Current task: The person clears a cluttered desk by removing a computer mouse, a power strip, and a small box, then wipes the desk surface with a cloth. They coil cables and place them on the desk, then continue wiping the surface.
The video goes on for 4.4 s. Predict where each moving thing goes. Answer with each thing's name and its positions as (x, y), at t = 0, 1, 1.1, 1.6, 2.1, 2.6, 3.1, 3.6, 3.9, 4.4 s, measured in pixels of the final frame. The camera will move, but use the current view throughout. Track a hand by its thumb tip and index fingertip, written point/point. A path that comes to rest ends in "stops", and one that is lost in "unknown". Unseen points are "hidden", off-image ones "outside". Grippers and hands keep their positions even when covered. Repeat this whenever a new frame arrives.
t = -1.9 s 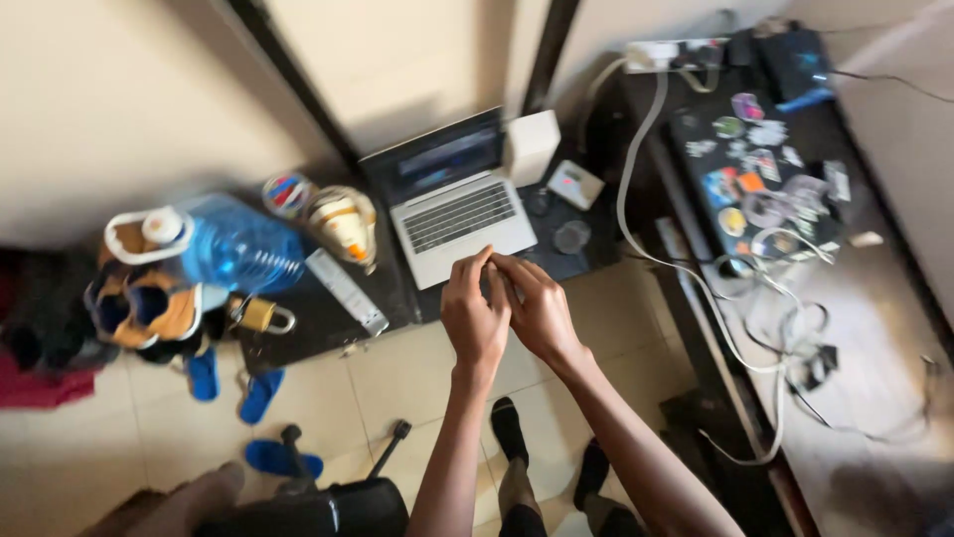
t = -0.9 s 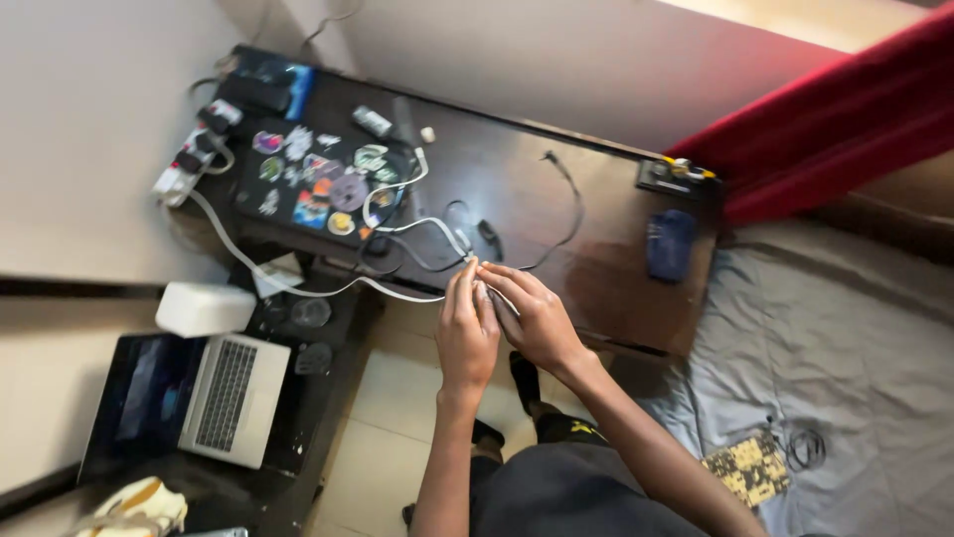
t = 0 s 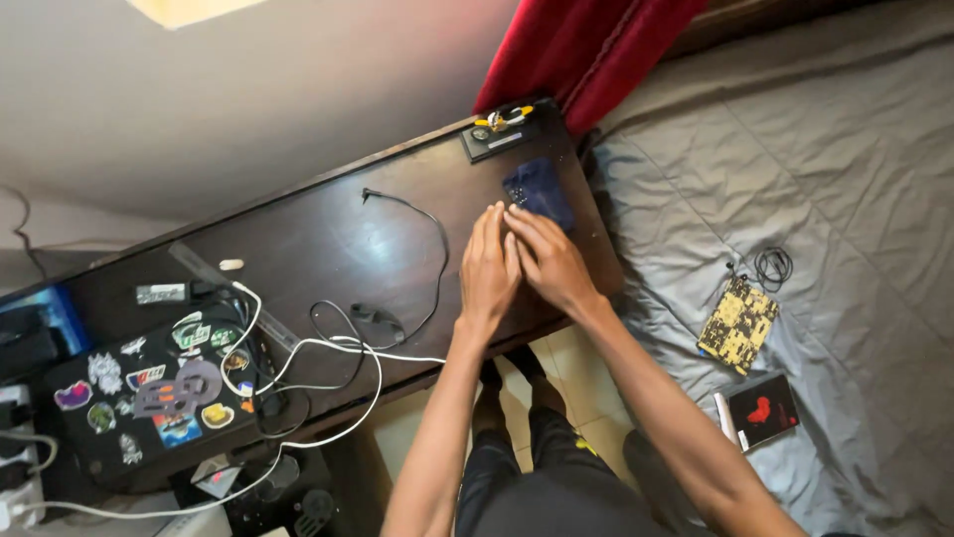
yellow model motorcycle on a black base: (499, 131) (491, 165) (482, 179) (463, 194) (455, 193) (462, 202) (455, 205) (407, 88) outside outside
folded dark blue cloth: (540, 191) (556, 162) (553, 145) (487, 168) (528, 177) (453, 198) stops
left hand: (509, 236)/(501, 206) (485, 177)/(479, 160) (477, 190)/(470, 173) (460, 201)/(449, 187) (451, 199)/(438, 183) (455, 206)/(441, 179) (447, 210)/(432, 182) (369, 81)/(360, 59) outside outside
right hand: (520, 243)/(505, 217) (543, 179)/(550, 153) (540, 161)/(549, 135) (473, 216)/(474, 195) (511, 199)/(521, 171) (496, 198)/(501, 165) (472, 198)/(462, 184) (429, 72)/(415, 47) outside outside

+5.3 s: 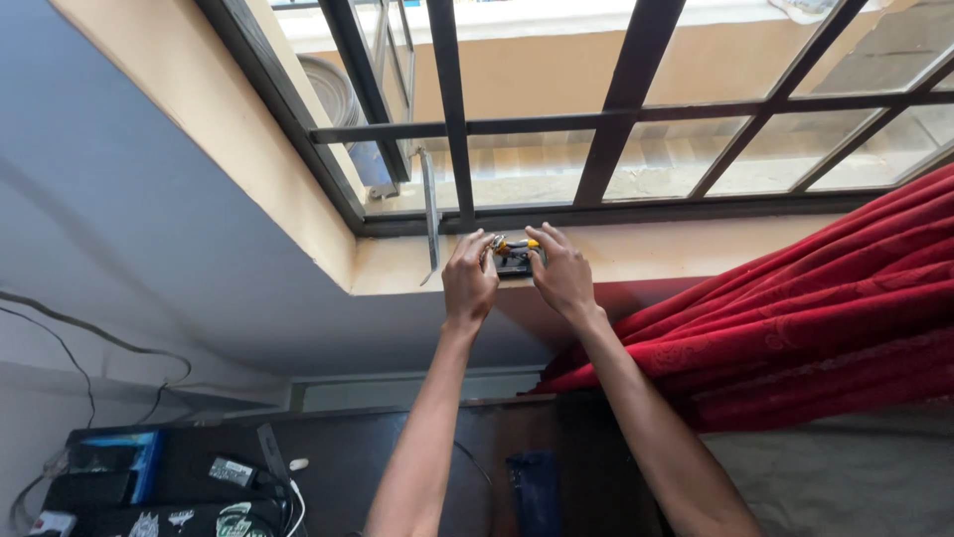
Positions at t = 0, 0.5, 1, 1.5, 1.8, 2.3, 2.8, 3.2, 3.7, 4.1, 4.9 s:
yellow model motorcycle on a black base: (514, 257) (497, 293) hidden hidden hidden hidden hidden hidden hidden hidden hidden
folded dark blue cloth: (534, 492) (534, 492) (534, 492) (565, 508) (567, 477) (514, 507) outside outside outside (507, 503) (498, 432)
left hand: (487, 253)/(493, 236) (512, 362)/(512, 354) (536, 536)/(542, 520) outside/(533, 522) outside/(497, 517) outside/(470, 517) outside outside outside outside/(505, 532) (498, 475)/(479, 453)
right hand: (533, 256)/(525, 230) (514, 361)/(505, 342) (543, 527)/(537, 507) (559, 526)/(569, 495) (548, 500)/(566, 469) outside/(508, 505) outside outside outside outside/(498, 508) (489, 464)/(489, 438)

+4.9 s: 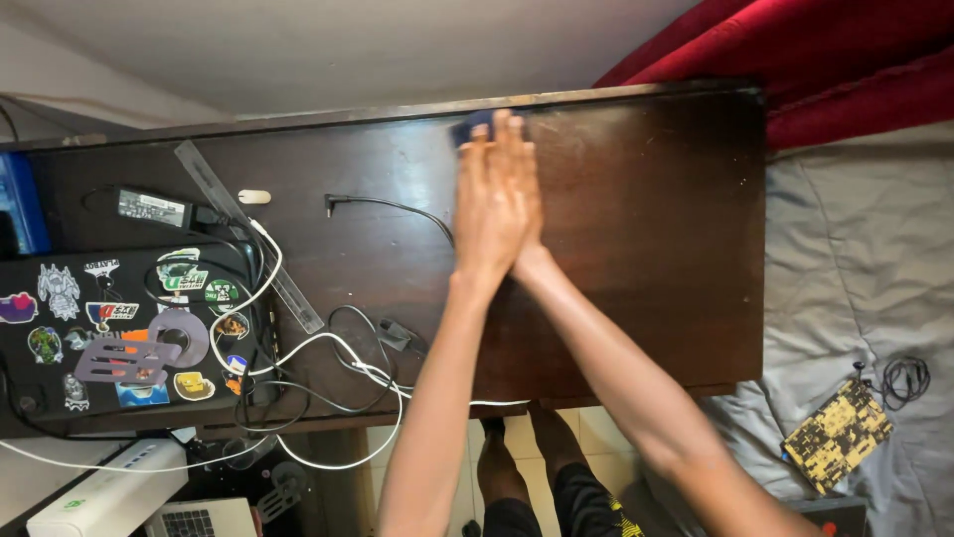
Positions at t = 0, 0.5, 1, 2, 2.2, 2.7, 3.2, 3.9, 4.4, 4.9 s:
folded dark blue cloth: (486, 134) (484, 193) (400, 187) (432, 234) (420, 216) stops
black laptop charger with cable: (283, 301) (283, 301) (283, 301) (283, 301) (283, 301) (315, 379) (352, 452) (245, 490) (137, 454) (218, 320)
thin white cable: (358, 364) (358, 364) (358, 364) (358, 364) (358, 364) (372, 405) (373, 327) (373, 327) (373, 327) (329, 352)
left hand: (491, 172)/(463, 144) (523, 235)/(493, 202) (405, 235)/(372, 206) (431, 435)/(424, 414) (392, 478)/(389, 470) (372, 482)/(362, 494) outside outside (177, 517)/(84, 501) (171, 417)/(179, 400)
right hand: (475, 166)/(477, 128) (473, 235)/(463, 196) (375, 253)/(352, 214) (390, 337)/(377, 305) (425, 379)/(426, 339) (394, 407)/(381, 398) outside/(308, 500) outside outside outside

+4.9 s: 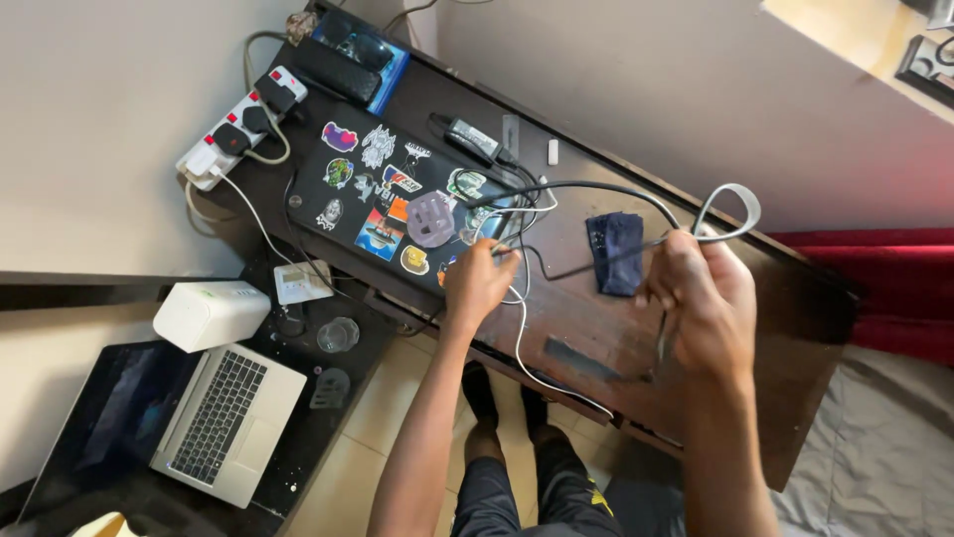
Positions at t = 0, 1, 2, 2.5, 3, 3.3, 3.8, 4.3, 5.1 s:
black laptop charger with cable: (581, 224) (554, 205) (570, 195) (577, 136) (585, 119) (556, 128) (499, 151) (455, 66) (388, 188)
thin white cable: (519, 298) (64, 206) stops
left hand: (521, 258)/(504, 254) (524, 281)/(520, 251) (550, 244)/(563, 222) (506, 196)/(502, 166) (441, 107)/(448, 152) (441, 181)/(437, 153) (331, 198)/(323, 175) (329, 128)/(293, 83) (275, 224)/(225, 164)
right hand: (680, 236)/(661, 254) (583, 177)/(576, 175) (566, 208)/(585, 152) (600, 98)/(629, 35) (607, 56)/outside (541, 64)/outside (527, 51)/(509, 24) outside (379, 128)/(371, 133)

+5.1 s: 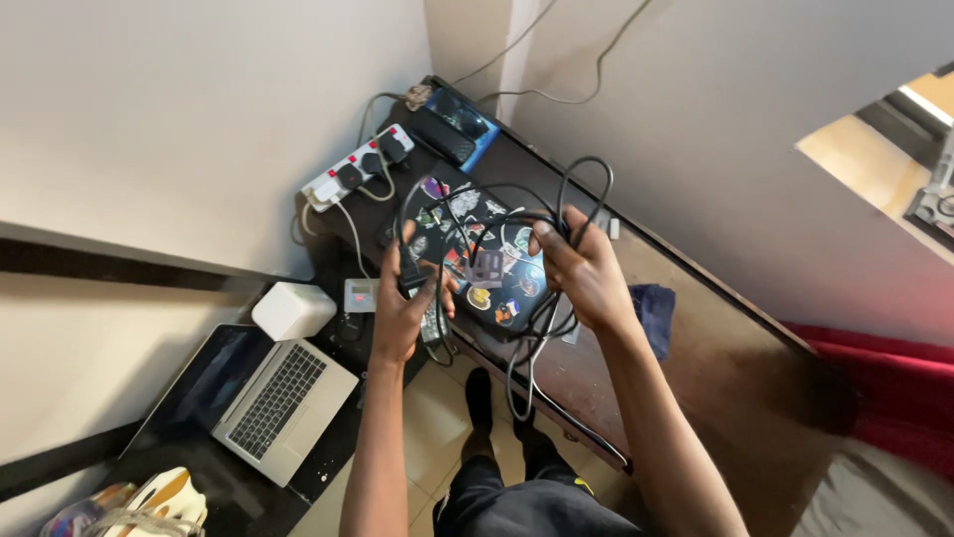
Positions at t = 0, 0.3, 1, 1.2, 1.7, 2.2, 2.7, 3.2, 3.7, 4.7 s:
black laptop charger with cable: (499, 254) (423, 209) (384, 93) (393, 76) (376, 51) (376, 63) (361, 137) (361, 135) (341, 102) (315, 145)
left hand: (439, 274)/(410, 224) (387, 257)/(311, 166) (417, 140)/(367, 96) (425, 127)/(379, 90) (429, 99)/outside (410, 109)/(359, 88) (387, 172)/(384, 146) (384, 160)/(368, 125) (387, 129)/(344, 78) (313, 114)/(294, 106)
right hand: (544, 227)/(534, 227) (464, 159)/(464, 167) outside/(409, 28) outside outside outside/(372, 6) outside outside/(309, 49) (349, 31)/(313, 53) (443, 225)/(446, 244)

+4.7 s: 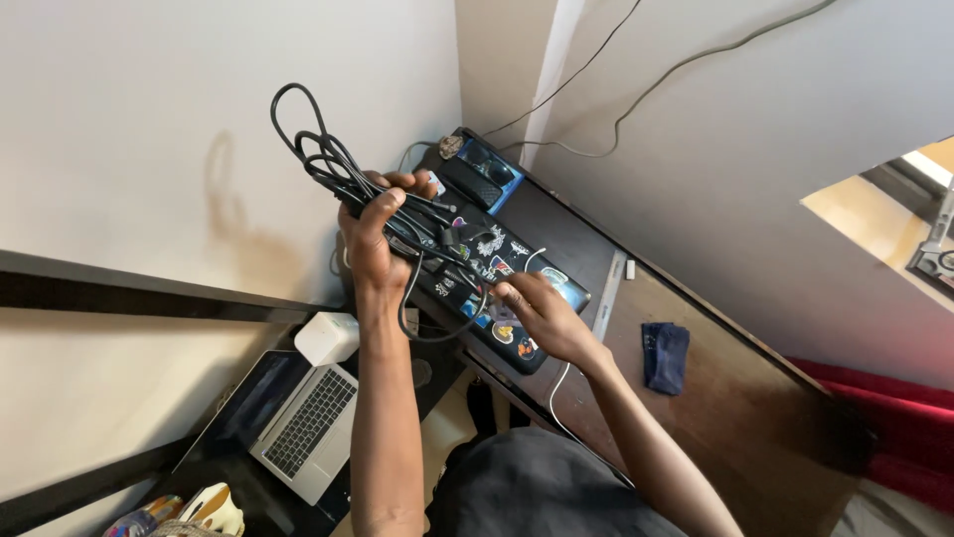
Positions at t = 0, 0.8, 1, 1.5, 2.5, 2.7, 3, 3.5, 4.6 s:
black laptop charger with cable: (395, 216) (465, 221) (467, 220) (444, 226) (462, 253) (466, 262) (447, 257) (446, 270) (470, 281)
left hand: (399, 194)/(382, 186) (497, 239)/(468, 222) (493, 236)/(477, 226) (467, 227)/(455, 219) (514, 273)/(489, 256) (507, 268)/(487, 264) (472, 250)/(466, 243) (466, 260)/(461, 255) (506, 279)/(492, 270)
right hand: (500, 286)/(498, 300) (483, 191)/(475, 197) (491, 191)/(476, 196) (518, 300)/(500, 254) (464, 199)/(486, 216) (457, 209)/(483, 219) (494, 274)/(502, 247) (499, 268)/(502, 265) (509, 267)/(507, 258)

